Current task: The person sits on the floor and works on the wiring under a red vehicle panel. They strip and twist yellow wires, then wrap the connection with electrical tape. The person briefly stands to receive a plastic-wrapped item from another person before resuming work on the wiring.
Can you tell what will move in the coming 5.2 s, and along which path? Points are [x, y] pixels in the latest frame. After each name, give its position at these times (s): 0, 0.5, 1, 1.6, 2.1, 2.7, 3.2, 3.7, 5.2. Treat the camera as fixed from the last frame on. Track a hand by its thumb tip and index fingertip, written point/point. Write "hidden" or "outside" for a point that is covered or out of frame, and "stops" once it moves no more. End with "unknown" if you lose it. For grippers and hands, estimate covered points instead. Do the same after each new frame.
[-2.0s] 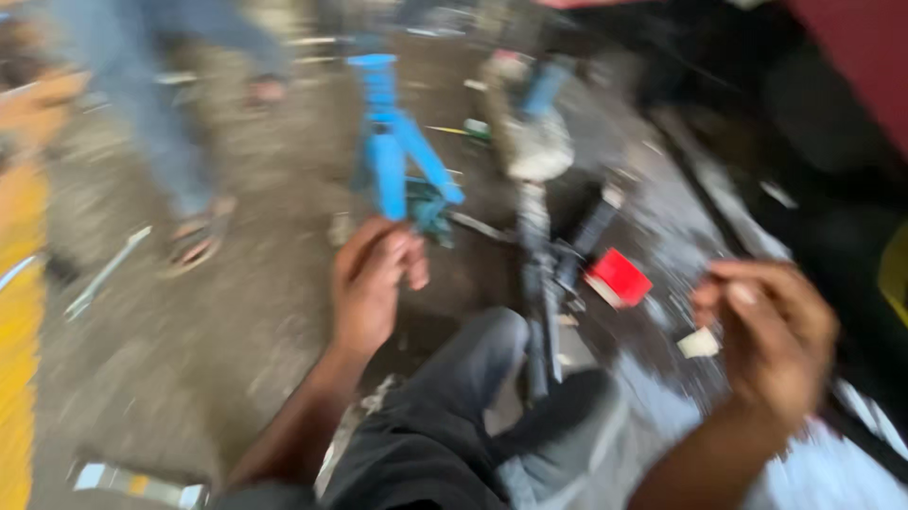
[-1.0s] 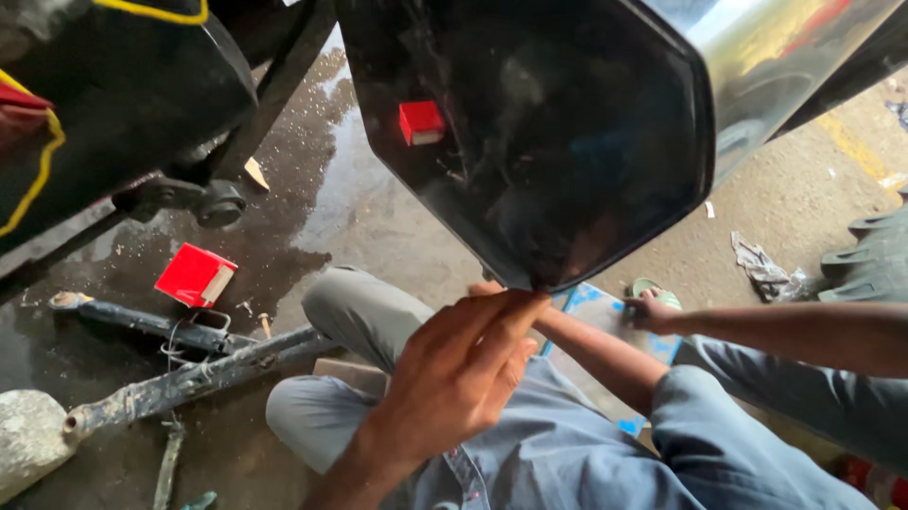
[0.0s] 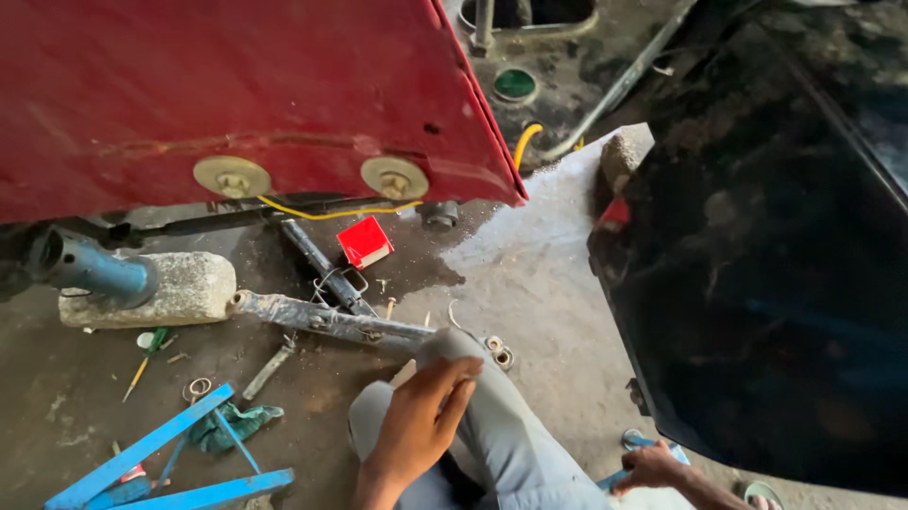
yellow wire: [333, 215] [333, 215] [333, 215] [333, 215] [333, 215] [333, 215] [321, 244] [323, 283] [309, 287]
left hand: [469, 382]/[476, 367] [396, 441]/[401, 422] outside unknown
right hand: [610, 495]/[628, 479] [564, 481]/[574, 468] [400, 388]/[397, 383] [315, 452]/[306, 462] [259, 450]/[252, 457] [275, 420]/[273, 423] [330, 172]/[279, 217] [293, 225]/[275, 226] [281, 225]/[266, 221]

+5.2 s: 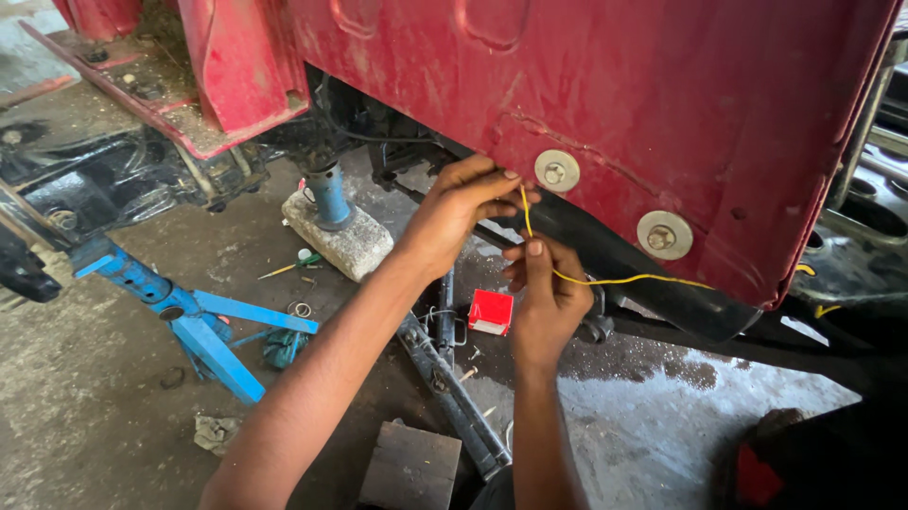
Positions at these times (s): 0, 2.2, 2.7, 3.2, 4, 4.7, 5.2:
yellow wire: [589, 282] hidden hidden hidden hidden hidden [670, 422]
left hand: [510, 174]/[523, 183] [236, 508]/[239, 487] [208, 508]/[208, 490] unknown

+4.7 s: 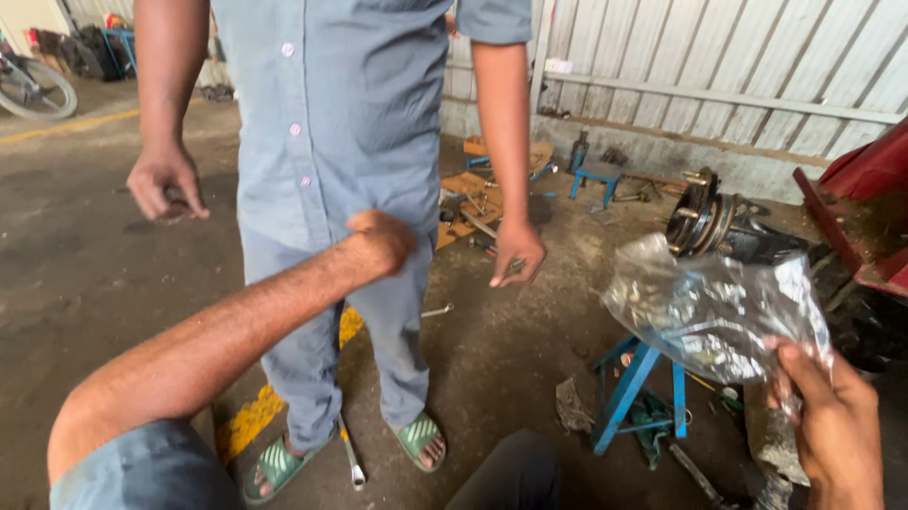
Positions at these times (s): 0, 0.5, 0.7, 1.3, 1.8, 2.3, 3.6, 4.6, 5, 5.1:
clear plastic bag: [709, 312] [683, 352] [676, 375] [613, 333] [532, 330] [592, 314] outside outside outside outside
left hand: [417, 254]/[415, 246] [837, 296]/[806, 296] [762, 351]/[763, 326] [670, 239]/[684, 235] [616, 249]/[620, 263] [631, 263]/[638, 263] [726, 469]/[747, 463] [741, 484]/[744, 488] [754, 499]/[744, 506] [757, 495]/outside
right hand: [783, 352]/[768, 346] [740, 380]/[724, 374] [722, 368]/[715, 366] [750, 235]/[700, 199] [667, 230]/[587, 206] [891, 285]/[806, 241] outside outside [716, 504]/[714, 500] [721, 498]/[716, 501]

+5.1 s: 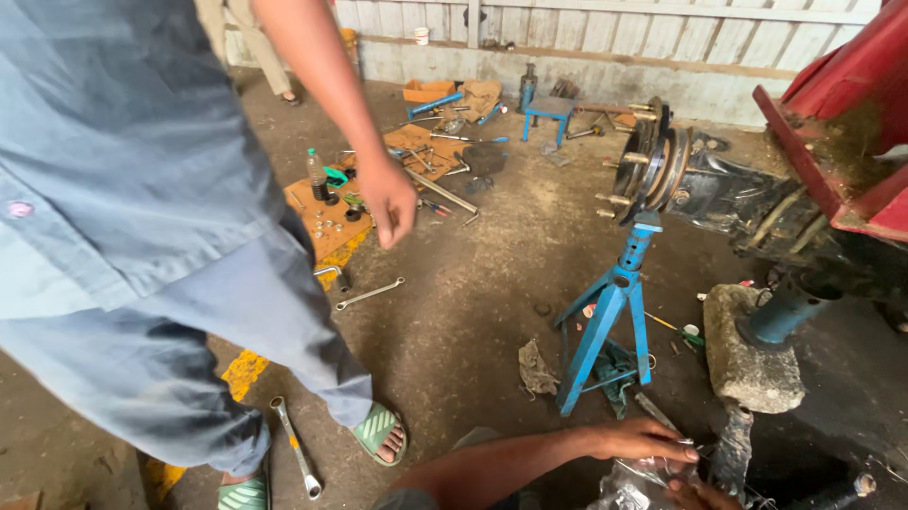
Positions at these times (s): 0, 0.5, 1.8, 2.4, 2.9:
clear plastic bag: [641, 486] [620, 504] [658, 497] [635, 509] outside
left hand: [702, 459]/[687, 472] [674, 430]/[673, 430] [670, 461]/[670, 464] [674, 485]/[664, 482] [672, 477]/[661, 477]
right hand: [669, 455]/[665, 456] [649, 487]/[653, 495] [694, 501]/[694, 498] [675, 499]/[679, 496] [682, 502]/[685, 496]

